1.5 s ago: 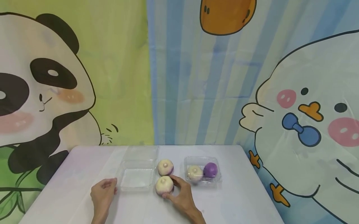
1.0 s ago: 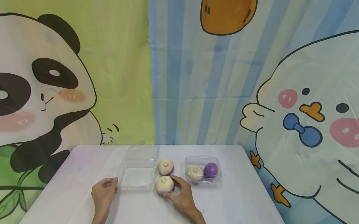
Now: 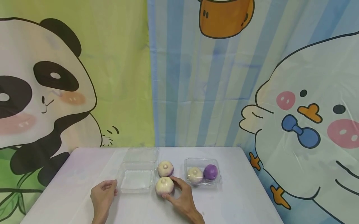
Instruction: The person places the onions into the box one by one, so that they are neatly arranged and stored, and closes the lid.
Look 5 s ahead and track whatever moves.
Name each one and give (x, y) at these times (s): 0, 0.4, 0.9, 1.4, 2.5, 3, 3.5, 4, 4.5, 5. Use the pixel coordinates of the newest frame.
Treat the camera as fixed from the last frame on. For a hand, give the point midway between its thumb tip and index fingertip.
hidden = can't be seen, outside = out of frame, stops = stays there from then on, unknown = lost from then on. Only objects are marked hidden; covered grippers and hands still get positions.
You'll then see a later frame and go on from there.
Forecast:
white onion with purple base: (164, 186) (165, 186) (164, 185) (164, 184) (162, 181) (160, 180) (160, 178) (159, 179) stops
right hand: (165, 187) (165, 186) (164, 185) (165, 184) (162, 181) (160, 180) (160, 179) stops

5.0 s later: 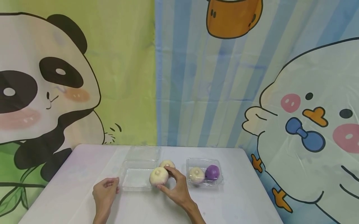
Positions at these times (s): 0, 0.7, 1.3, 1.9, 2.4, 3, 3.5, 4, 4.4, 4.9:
white onion with purple base: (159, 177) (155, 176) (153, 177) (151, 177) (150, 177) (148, 177) (146, 177) (144, 175) (141, 175) (139, 176)
right hand: (159, 178) (155, 176) (153, 177) (151, 177) (151, 177) (149, 177) (147, 177) (144, 174) (141, 175) (138, 176)

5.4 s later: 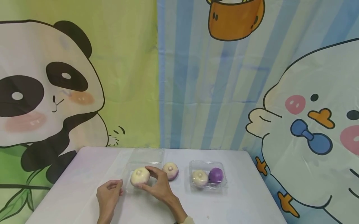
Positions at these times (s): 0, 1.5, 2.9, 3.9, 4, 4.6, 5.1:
white onion with purple base: (140, 177) (136, 177) (134, 178) stops
right hand: (140, 177) (136, 176) (132, 178) (131, 179) (131, 180) (131, 181) (132, 184)

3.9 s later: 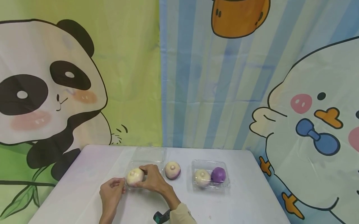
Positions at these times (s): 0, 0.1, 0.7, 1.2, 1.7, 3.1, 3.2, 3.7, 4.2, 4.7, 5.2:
right hand: (133, 178) (133, 178) (134, 179) (134, 182) (134, 182) (137, 176) (137, 176) (142, 172) (149, 168) (157, 166) (163, 165)

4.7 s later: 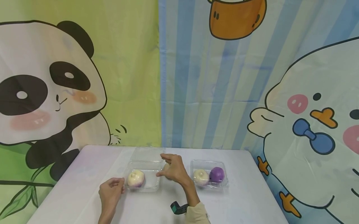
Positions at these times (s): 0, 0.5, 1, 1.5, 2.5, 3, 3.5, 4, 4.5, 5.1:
right hand: (156, 166) (162, 165) (166, 165) (168, 167) (170, 169) (170, 170) (169, 172) (168, 172) (169, 170) (169, 169)

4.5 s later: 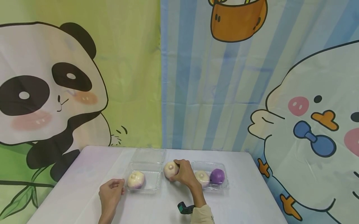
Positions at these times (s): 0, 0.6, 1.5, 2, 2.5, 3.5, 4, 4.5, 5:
white onion with purple base: (172, 170) (172, 169) (173, 169) (173, 168) (172, 168) (170, 169) (167, 170) (165, 170) (163, 170)
right hand: (169, 171) (170, 170) (170, 171) (170, 169) (170, 169) (167, 174) (166, 175) (163, 175) (161, 175)

